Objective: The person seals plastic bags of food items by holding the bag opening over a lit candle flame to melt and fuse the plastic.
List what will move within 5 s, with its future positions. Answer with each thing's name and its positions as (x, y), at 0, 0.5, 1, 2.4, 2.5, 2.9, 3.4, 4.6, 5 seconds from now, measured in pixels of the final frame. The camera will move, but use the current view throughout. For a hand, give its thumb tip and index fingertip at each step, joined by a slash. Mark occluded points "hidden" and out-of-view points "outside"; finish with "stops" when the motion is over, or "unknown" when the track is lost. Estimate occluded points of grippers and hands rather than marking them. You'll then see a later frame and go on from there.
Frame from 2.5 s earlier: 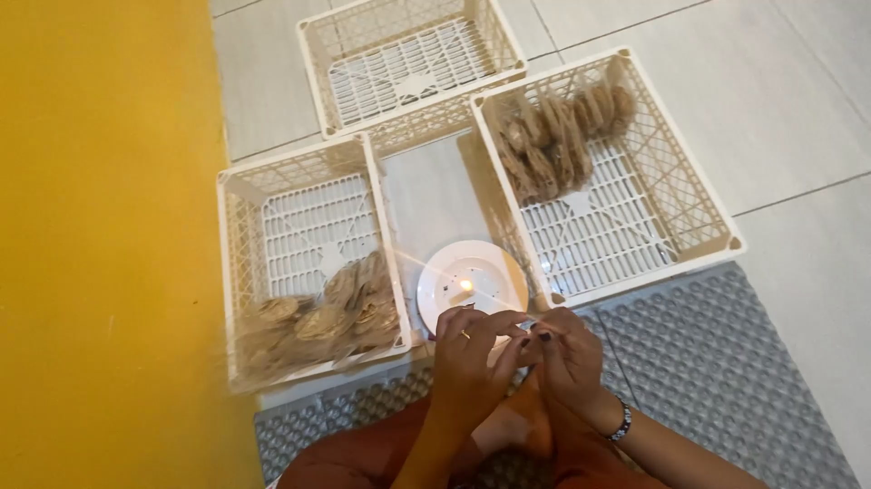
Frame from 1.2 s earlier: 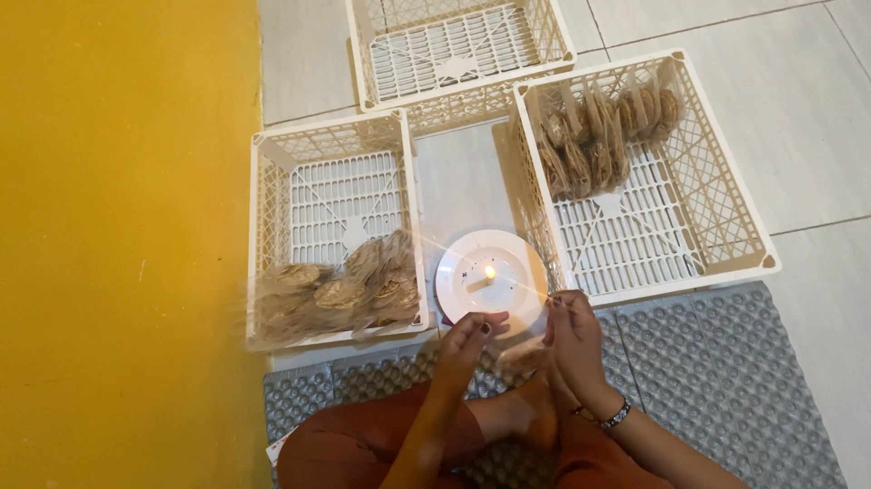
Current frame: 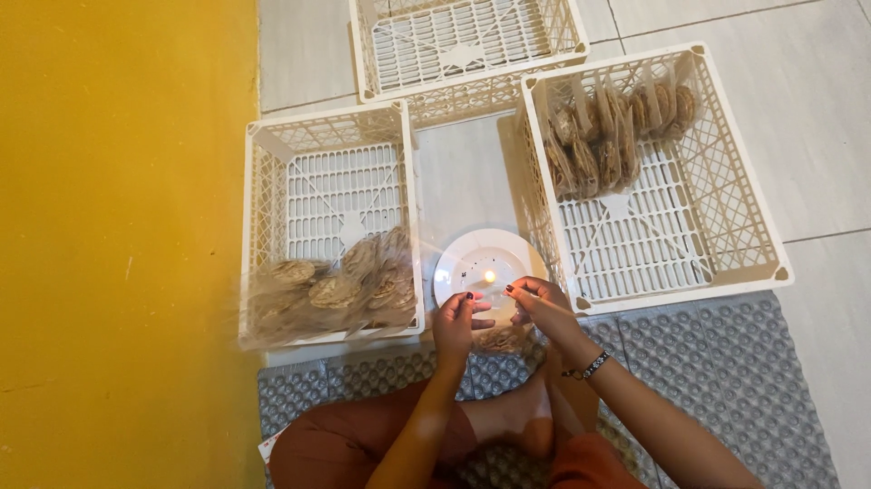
clear plastic bag of round brown snacks: (498, 327) (498, 325) (499, 324) (510, 330) (510, 331) (508, 339) (509, 340) (514, 330) (516, 330)
left hand: (467, 297)/(478, 295) (462, 292)/(475, 292) (466, 289)/(478, 289) (486, 293)/(497, 297) (484, 298)/(489, 294) (494, 324)/(478, 297) (494, 326)/(455, 282) (503, 325)/(492, 303) (502, 319)/(498, 320)
right hand: (511, 291)/(509, 297) (506, 289)/(503, 293) (513, 285)/(512, 286) (537, 297)/(531, 300) (535, 302)/(529, 303) (534, 322)/(525, 323) (534, 323)/(526, 324) (537, 308)/(538, 324) (537, 303)/(538, 327)

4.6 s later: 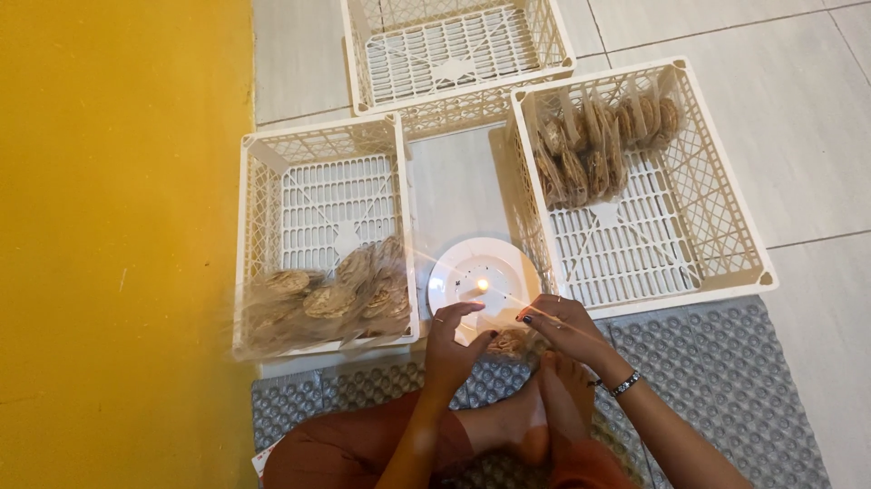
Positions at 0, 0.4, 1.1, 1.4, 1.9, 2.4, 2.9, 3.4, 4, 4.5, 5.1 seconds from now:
left hand: (494, 333)/(482, 311) (493, 327)/(489, 328) (477, 313)/(483, 315) (474, 308)/(478, 309) (470, 297)/(477, 303) (474, 295)/(480, 300) (477, 293)/(483, 298) (483, 299)/(482, 300) (489, 316)/(470, 298) (463, 311)/(461, 298) (477, 313)/(474, 305)
right hand: (527, 315)/(528, 331) (527, 311)/(529, 334) (527, 311)/(522, 319) (521, 310)/(523, 304) (525, 296)/(526, 295) (530, 295)/(530, 293) (533, 296)/(534, 293) (532, 298)/(534, 295) (530, 307)/(530, 304) stops

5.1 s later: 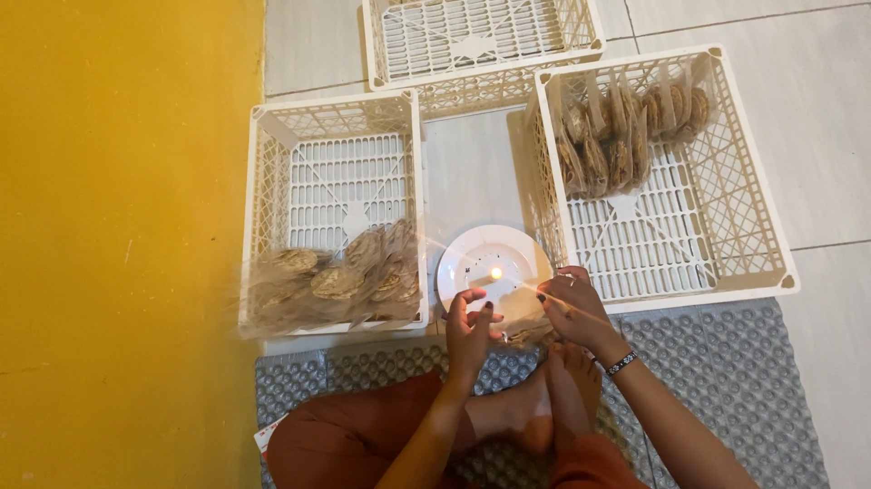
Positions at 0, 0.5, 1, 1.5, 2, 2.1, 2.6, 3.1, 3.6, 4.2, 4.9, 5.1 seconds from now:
left hand: (487, 303)/(484, 295) (493, 295)/(480, 283) (489, 286)/(473, 276) (487, 286)/(472, 277) (484, 283)/(470, 275) (485, 284)/(471, 275) (484, 286)/(470, 276) (490, 286)/(474, 274) (486, 284)/(469, 274) (480, 286)/(465, 277) stops
right hand: (543, 298)/(540, 297) (546, 287)/(542, 281) (544, 283)/(543, 283) (542, 282)/(542, 282) (541, 280)/(543, 282) (541, 280)/(543, 282) (541, 283)/(543, 285) (542, 283)/(544, 286) (542, 280)/(543, 282) (540, 281)/(543, 285) (536, 276)/(539, 281) (534, 275)/(538, 281)

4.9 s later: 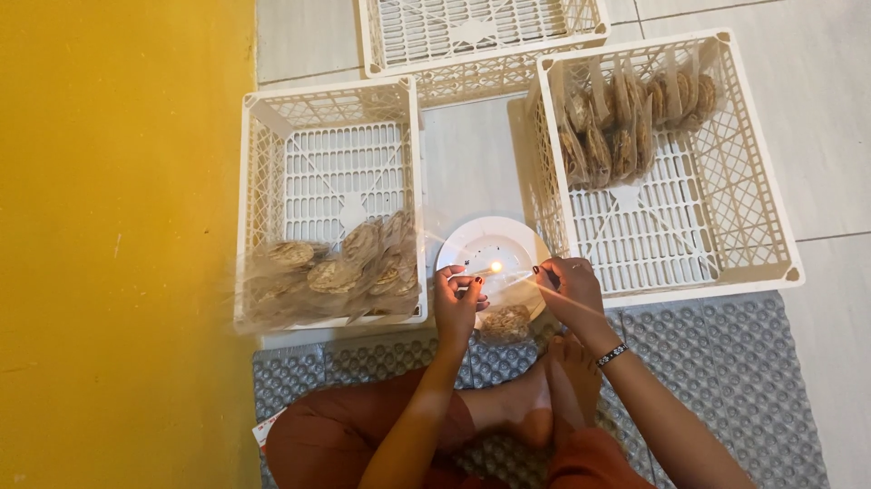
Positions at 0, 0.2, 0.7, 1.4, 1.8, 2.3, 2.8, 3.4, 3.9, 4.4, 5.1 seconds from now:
clear plastic bag of round brown snacks: (505, 315) (504, 314) (504, 313) (504, 314) (504, 314) (511, 328) (504, 356) stops
left hand: (476, 281)/(462, 272) (476, 281)/(460, 273) (472, 280)/(458, 273) (471, 280)/(457, 272) (471, 281)/(457, 274) (483, 318)/(465, 303) (463, 361)/(460, 346) (504, 388)/(501, 359) (512, 392)/(487, 340) (513, 396)/(487, 328) (484, 372)/(478, 373)
right hand: (538, 271)/(542, 275) (537, 270)/(541, 276) (534, 271)/(540, 274) (536, 273)/(540, 278) (535, 274)/(540, 277) (543, 314)/(543, 315) (545, 361)/(537, 354) (544, 374)/(541, 372) stops

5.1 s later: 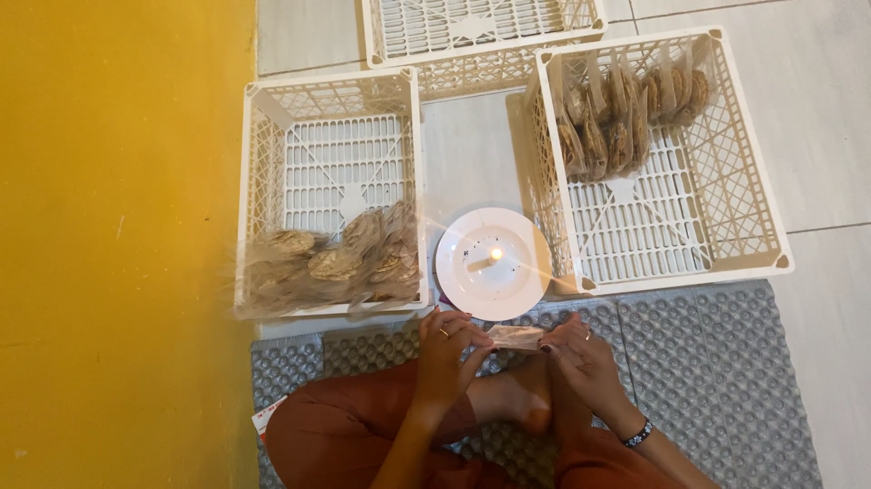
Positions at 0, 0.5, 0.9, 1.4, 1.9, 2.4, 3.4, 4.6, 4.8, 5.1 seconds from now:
left hand: (493, 348)/(487, 348) (492, 361)/(489, 322) (498, 364)/(493, 324) (525, 383)/(498, 303) (506, 351)/(500, 345) (480, 336)/(464, 315) (483, 341)/(482, 330) (471, 338)/(476, 331) (472, 341)/(475, 337) (474, 355)/(475, 341)
right hand: (546, 350)/(543, 347) (548, 348)/(542, 349) (544, 349)/(541, 350) (544, 352)/(539, 350) (540, 349)/(532, 349) (555, 341)/(565, 320) (540, 345)/(542, 332) stops

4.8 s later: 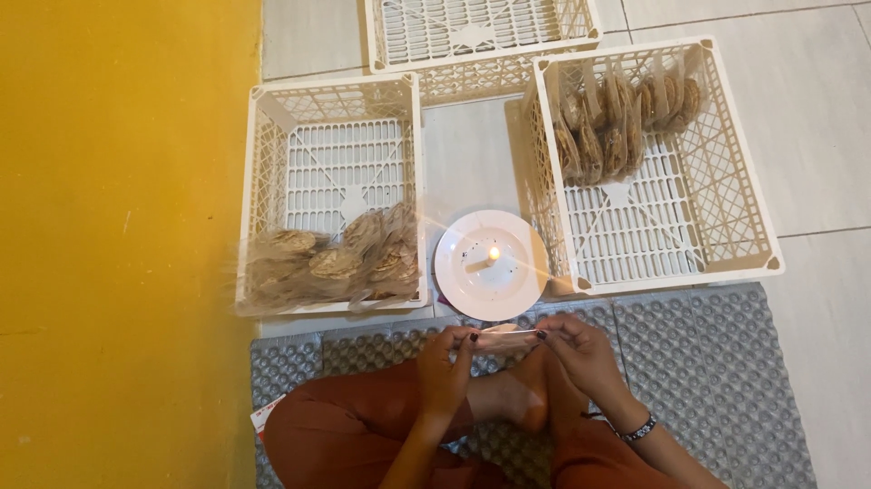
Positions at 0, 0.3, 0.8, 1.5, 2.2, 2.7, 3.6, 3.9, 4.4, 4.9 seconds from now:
clear plastic bag of round brown snacks: (506, 340) (507, 346) (513, 345) (513, 351) (524, 348) (524, 346) (531, 342) (529, 344) (505, 341) (521, 364)
left hand: (474, 339)/(478, 335) (475, 353)/(477, 340) (475, 354)/(475, 345) (469, 362)/(475, 348) (511, 354)/(511, 344) (498, 358)/(499, 351) (432, 349)/(430, 329) (501, 357)/(502, 349) (509, 368)/(501, 366) (514, 394)/(500, 383)
right hand: (546, 339)/(536, 331) (548, 339)/(537, 332) (547, 351)/(546, 344) (545, 361)/(544, 355) (550, 358)/(546, 351) (545, 364)/(542, 360) (564, 351)/(564, 353) (554, 358)/(555, 356) (541, 362)/(529, 349) (533, 384)/(527, 375)

